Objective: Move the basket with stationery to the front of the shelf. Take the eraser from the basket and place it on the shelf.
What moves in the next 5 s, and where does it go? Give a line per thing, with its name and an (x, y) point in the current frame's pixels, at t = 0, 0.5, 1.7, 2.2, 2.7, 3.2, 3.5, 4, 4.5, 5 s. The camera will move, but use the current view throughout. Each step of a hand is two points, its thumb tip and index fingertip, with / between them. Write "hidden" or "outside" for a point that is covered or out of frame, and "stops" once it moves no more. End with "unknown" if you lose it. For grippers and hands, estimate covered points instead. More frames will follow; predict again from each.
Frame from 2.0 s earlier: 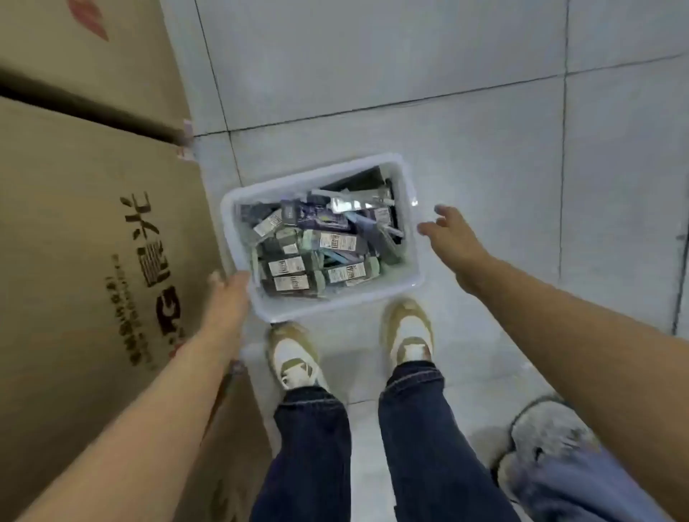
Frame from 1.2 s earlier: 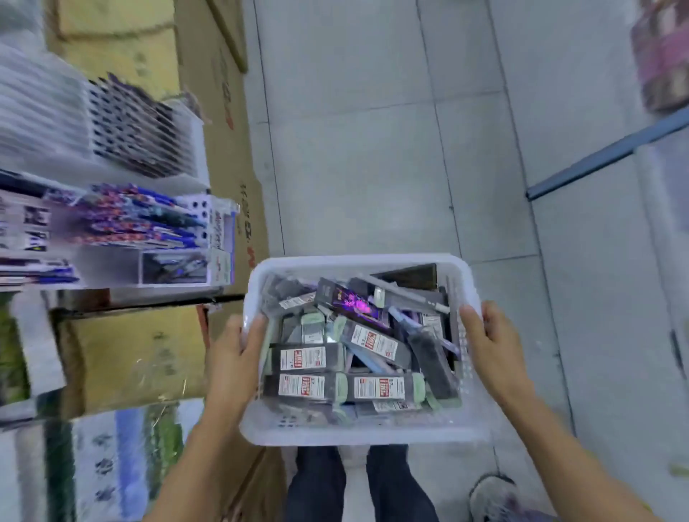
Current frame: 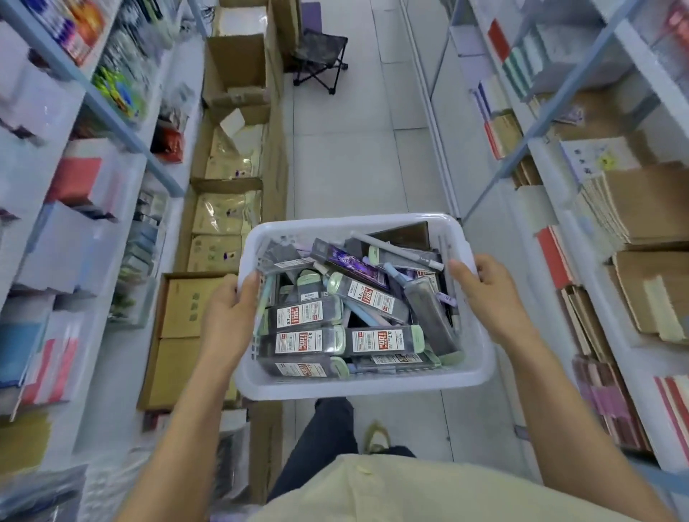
white plastic basket: (363, 306) (350, 81) outside outside outside outside outside (405, 5) (401, 48) (402, 46)
green-capped lead case 1: (434, 320) (434, 320) (434, 320) (434, 320) (434, 320) (434, 320) (434, 320) (434, 320) (434, 320) (402, 62)
left hand: (252, 269)/(253, 299) (277, 48)/(275, 69) outside outside outside outside outside (406, 1)/outside (402, 41)/(397, 42) (399, 49)/(406, 49)
right hand: (452, 258)/(456, 271) (419, 61)/(420, 77) outside outside outside outside outside (416, 29)/(412, 27) (411, 69)/(407, 67) (409, 59)/(413, 60)

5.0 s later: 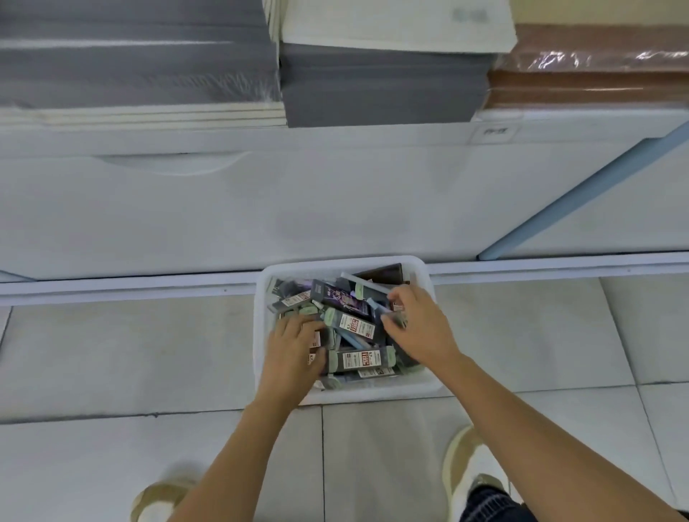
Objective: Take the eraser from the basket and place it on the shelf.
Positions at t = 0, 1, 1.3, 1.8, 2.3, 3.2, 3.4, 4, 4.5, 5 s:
green-capped lead case 1: (401, 342) (358, 299) (336, 273) (391, 130) hidden hidden hidden hidden hidden hidden
green-capped lead case 2: hidden (323, 313) (291, 300) (294, 162) hidden hidden hidden hidden hidden hidden
green-capped lead case 3: hidden (333, 362) (305, 348) (280, 235) hidden hidden hidden hidden hidden hidden
left hand: (318, 344)/(318, 317) (348, 298)/(364, 307) (337, 271)/(343, 289) (376, 135)/(371, 144) unknown
right hand: (385, 312)/(390, 298) (362, 281)/(361, 260) (377, 290)/(339, 257) (411, 149)/(401, 138) unknown

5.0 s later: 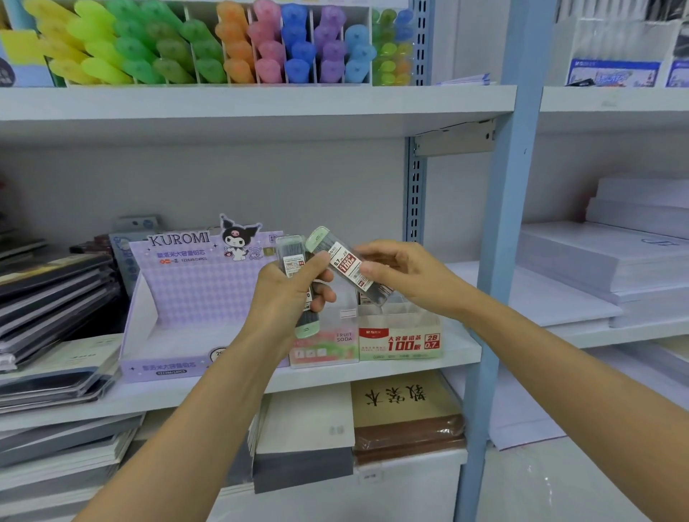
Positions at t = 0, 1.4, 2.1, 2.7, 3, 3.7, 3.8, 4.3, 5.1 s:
green-capped lead case 2: (348, 265) (365, 289) (365, 289) hidden hidden hidden hidden hidden hidden
green-capped lead case 3: (297, 282) (336, 287) (372, 249) (370, 277) (368, 279) (361, 272) (361, 272) hidden hidden
green-capped lead case 4: hidden (312, 284) (305, 287) (309, 293) (316, 296) (376, 268) (373, 273) (369, 284) hidden
left hand: (325, 252)/(329, 271) (339, 268)/(349, 271) (303, 252)/(333, 261) (328, 268)/(320, 260) (337, 276)/(326, 263) (364, 363)/(373, 318) (361, 363)/(372, 318) (363, 363)/(375, 320) outside
right hand: (360, 265)/(343, 255) (356, 257)/(344, 239) (380, 255)/(367, 227) (373, 280)/(374, 260) (369, 256)/(369, 251) (378, 248)/(374, 245) (374, 256)/(369, 251) (371, 262)/(367, 250) outside

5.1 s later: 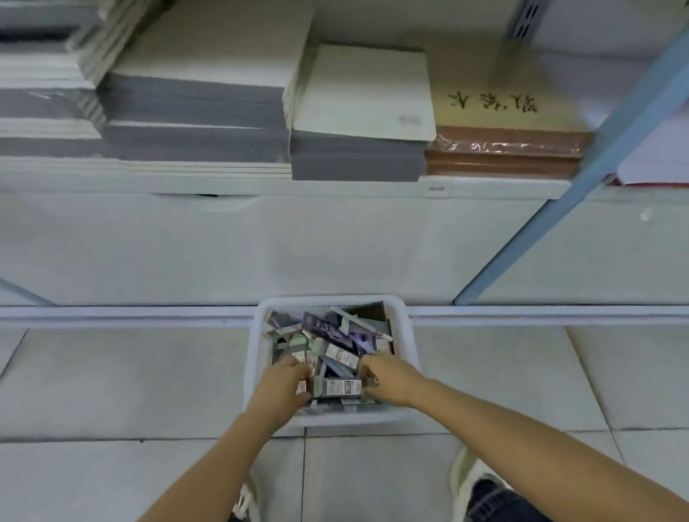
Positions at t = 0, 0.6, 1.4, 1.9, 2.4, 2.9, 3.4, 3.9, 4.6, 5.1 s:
green-capped lead case 5: hidden hidden hidden hidden (342, 188) outside hidden hidden hidden hidden
green-capped lead case 6: hidden hidden (330, 359) (349, 295) (390, 162) outside hidden outside outside outside
green-capped lead case 7: hidden (304, 345) (252, 353) (253, 350) (284, 204) outside hidden hidden hidden hidden
green-capped lead case 8: hidden hidden (241, 372) (253, 323) (273, 236) outside hidden outside outside outside
left hand: (311, 391)/(311, 370) (310, 334)/(308, 336) (264, 349)/(260, 365) (262, 354)/(263, 365) (328, 210)/(326, 207) outside unknown
right hand: (362, 390)/(366, 377) (328, 335)/(325, 333) (307, 348)/(311, 347) (308, 387)/(315, 384) (367, 138)/(354, 120) outside unknown

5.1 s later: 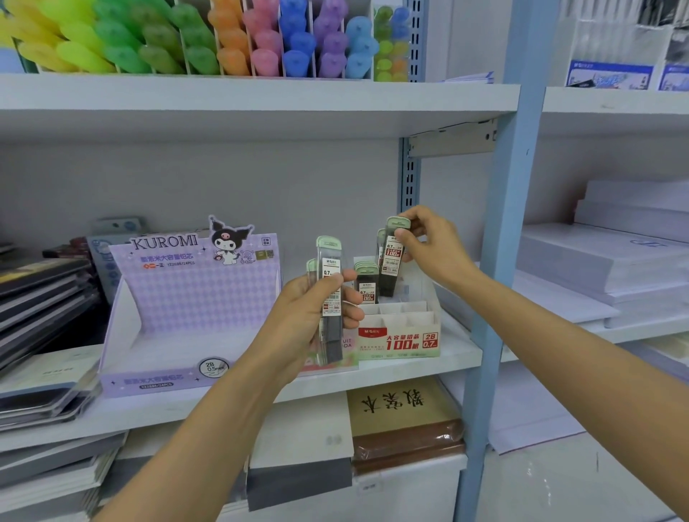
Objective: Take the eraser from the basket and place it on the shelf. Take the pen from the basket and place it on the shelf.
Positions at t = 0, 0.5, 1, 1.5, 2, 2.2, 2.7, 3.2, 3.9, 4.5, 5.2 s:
green-capped lead case 6: (393, 256) (391, 265) (389, 272) (394, 290) (394, 290) hidden hidden hidden hidden hidden hidden
green-capped lead case 7: (331, 297) (331, 296) (338, 295) (361, 295) (422, 241) (401, 269) (395, 287) (395, 287) hidden hidden hidden
green-capped lead case 8: (314, 296) (316, 297) (320, 303) (341, 306) (339, 302) (341, 303) (353, 301) (412, 250) (391, 285) (387, 302) hidden
left hand: (337, 272)/(356, 273) (337, 271)/(356, 273) (346, 276)/(354, 276) (368, 282)/(379, 283) (338, 260)/(362, 265) (347, 279)/(358, 279) (361, 277)/(367, 274) (380, 331)/(388, 305) (377, 363)/(389, 319) outside outside
right hand: (399, 230)/(396, 225) (394, 238)/(388, 232) (392, 252)/(387, 239) (357, 259)/(342, 251) (427, 215)/(420, 213) (399, 247)/(394, 241) (385, 249)/(382, 241) (427, 215)/(422, 211) (391, 257)/(387, 253) (312, 505)/outside outside

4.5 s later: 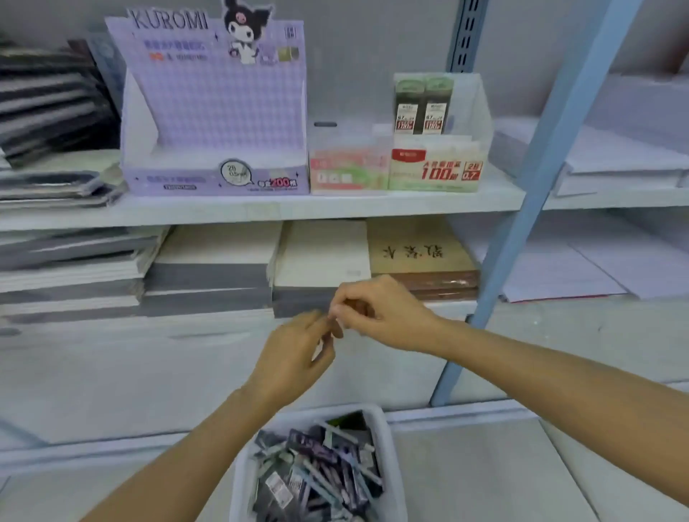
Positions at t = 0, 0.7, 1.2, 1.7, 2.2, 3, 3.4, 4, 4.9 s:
bunch of pastel pens: hidden hidden hidden (279, 463) (290, 476) (287, 485) (274, 481) (282, 476) (298, 369)
left hand: (327, 342)/(337, 335) (303, 470)/(297, 459) (290, 456)/(293, 461) (286, 449)/(291, 462) (309, 459)/(298, 478) (306, 455)/(299, 473) (290, 474)/(285, 495) (291, 477)/(286, 494) (320, 362)/(309, 381)
right hand: (333, 303)/(335, 317) (332, 465)/(341, 456) (313, 474)/(320, 475) (347, 444)/(355, 433) (342, 445)/(354, 456) (304, 437)/(305, 449) (314, 514)/(322, 485) (320, 506)/(331, 506) (314, 342)/(319, 327)

